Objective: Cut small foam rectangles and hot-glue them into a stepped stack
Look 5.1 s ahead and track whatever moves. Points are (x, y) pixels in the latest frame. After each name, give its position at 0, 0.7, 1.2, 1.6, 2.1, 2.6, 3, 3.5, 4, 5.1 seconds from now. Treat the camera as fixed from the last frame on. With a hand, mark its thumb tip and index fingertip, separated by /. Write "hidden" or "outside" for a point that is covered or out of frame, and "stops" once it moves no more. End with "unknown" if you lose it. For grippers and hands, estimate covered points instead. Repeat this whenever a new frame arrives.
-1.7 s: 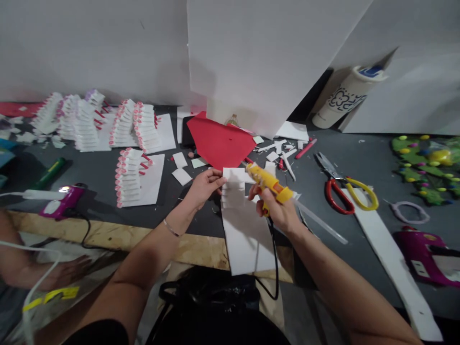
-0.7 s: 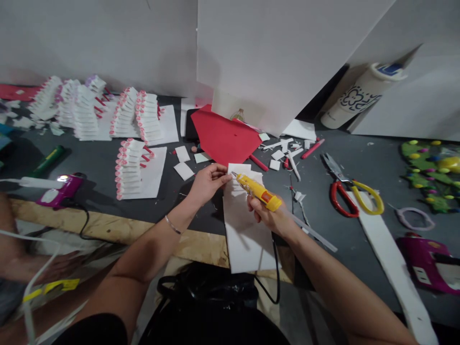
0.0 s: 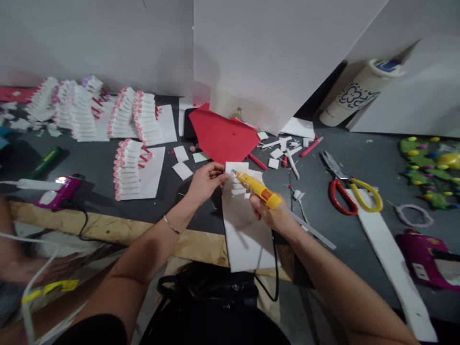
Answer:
yellow hot glue gun: (259, 190) (260, 188) (264, 185) (265, 184) (277, 175) (263, 167) (266, 166) (293, 162) (284, 167) (288, 166)
stepped white foam stack: (236, 179) (234, 178) (233, 176) (231, 176) (229, 174) (226, 178) (228, 181) (237, 191) (238, 195) (240, 195)
left hand: (231, 177)/(225, 173) (230, 175)/(224, 172) (228, 172)/(221, 170) (227, 171)/(220, 169) (223, 168)/(215, 166) (223, 167)/(217, 167) (225, 174)/(222, 170) (234, 183)/(232, 178) (236, 188)/(236, 180) (237, 189)/(238, 182)
right hand: (247, 197)/(256, 208) (247, 196)/(256, 206) (250, 192)/(259, 204) (251, 190)/(259, 203) (259, 180)/(266, 191) (261, 175)/(265, 176) (257, 175)/(267, 177) (268, 172)/(279, 173) (259, 178)/(272, 180) (262, 176)/(273, 178)

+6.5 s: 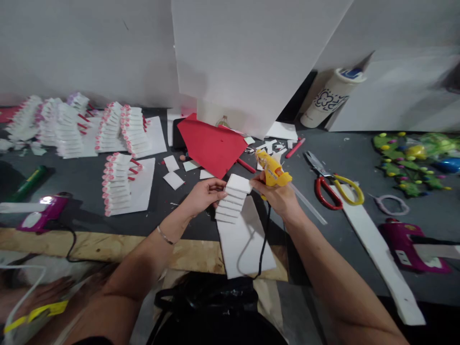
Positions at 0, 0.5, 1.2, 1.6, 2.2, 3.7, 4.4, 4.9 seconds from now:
yellow hot glue gun: (272, 171) (271, 171) (272, 170) (272, 170) (272, 171) (264, 175) (263, 179) (263, 181)
small white foam rectangle: (239, 183) (238, 183) (239, 182) (239, 181) (239, 181) (232, 174) (235, 173) (235, 175)
left hand: (228, 196)/(228, 188) (228, 197)/(227, 189) (228, 196)/(226, 188) (228, 196)/(226, 188) (228, 196)/(225, 188) (226, 190)/(221, 184) (168, 168)/(174, 174) unknown
right hand: (250, 181)/(262, 181) (248, 181)/(261, 181) (250, 181)/(260, 181) (250, 181)/(261, 181) (250, 181)/(260, 182) (243, 185)/(249, 183) (242, 187)/(250, 184) (243, 190)/(249, 187)

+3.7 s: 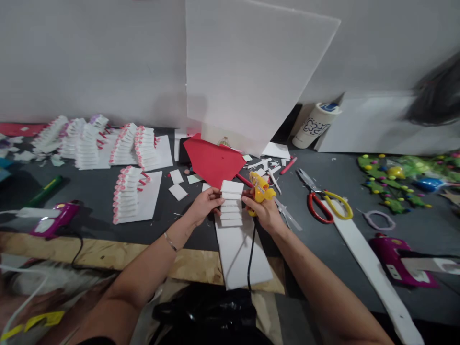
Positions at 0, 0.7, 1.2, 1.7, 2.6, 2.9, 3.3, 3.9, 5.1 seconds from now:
small white foam rectangle: (178, 192) (178, 192) (178, 192) (178, 192) (177, 197) (207, 182) (218, 175) stops
left hand: (227, 201)/(223, 195) (183, 179)/(186, 184) unknown
right hand: (242, 197)/(248, 195) (242, 199)/(249, 196) (242, 202)/(248, 200) (241, 202)/(245, 200) (241, 203)/(248, 200) (239, 205)/(244, 201) (238, 199)/(242, 196) (258, 183)/(256, 187) (250, 191)/(247, 195)

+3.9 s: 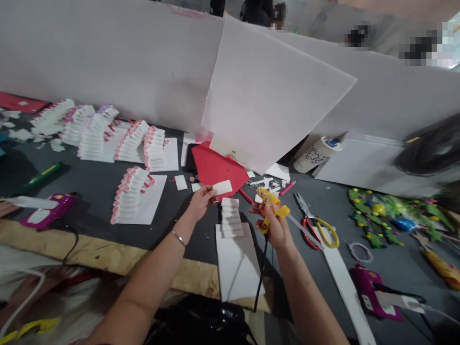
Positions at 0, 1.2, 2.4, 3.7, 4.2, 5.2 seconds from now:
yellow hot glue gun: (272, 205) (263, 209) (257, 210) (246, 225) stops
stepped white foam stack: (231, 218) (231, 218) (231, 218) (232, 208) stops
left hand: (219, 192)/(214, 192) (219, 194)/(215, 194) (212, 191)/(211, 191) (230, 204)/(225, 200) stops
right hand: (265, 205)/(260, 207) (254, 210)/(249, 212) (243, 213)/(244, 214) (236, 233)/(238, 235) (235, 234)/(239, 239) (235, 233)/(241, 238)

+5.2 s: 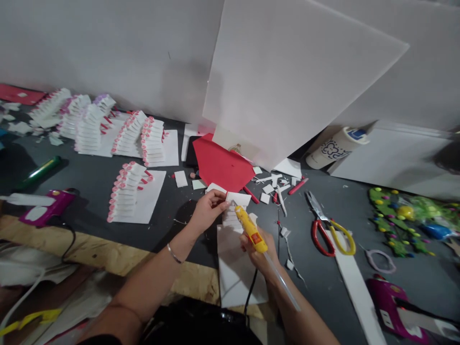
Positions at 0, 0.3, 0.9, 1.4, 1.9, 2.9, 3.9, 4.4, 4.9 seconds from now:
yellow hot glue gun: (249, 228) (250, 228) (255, 225) (257, 223) (278, 211) (273, 209) (269, 209) stops
stepped white foam stack: (234, 211) (233, 210) (232, 208) (231, 206) (238, 214) (244, 217) (241, 223) stops
small white foam rectangle: (216, 188) (216, 188) (216, 188) (216, 188) (216, 188) (212, 192) (240, 197) (241, 203) (240, 203)
left hand: (231, 204)/(225, 200) (230, 204)/(224, 199) (226, 201)/(221, 197) (226, 199)/(220, 196) (229, 200)/(222, 198) (212, 197)/(214, 187) (231, 194)/(227, 190) (233, 195)/(230, 196) (232, 195)/(230, 196)
right hand: (236, 236)/(243, 241) (238, 234)/(244, 240) (243, 231)/(247, 240) (245, 228)/(248, 239) (260, 217)/(261, 219) (254, 214)/(258, 212) (251, 216)/(252, 214) (248, 217)/(249, 215) unknown

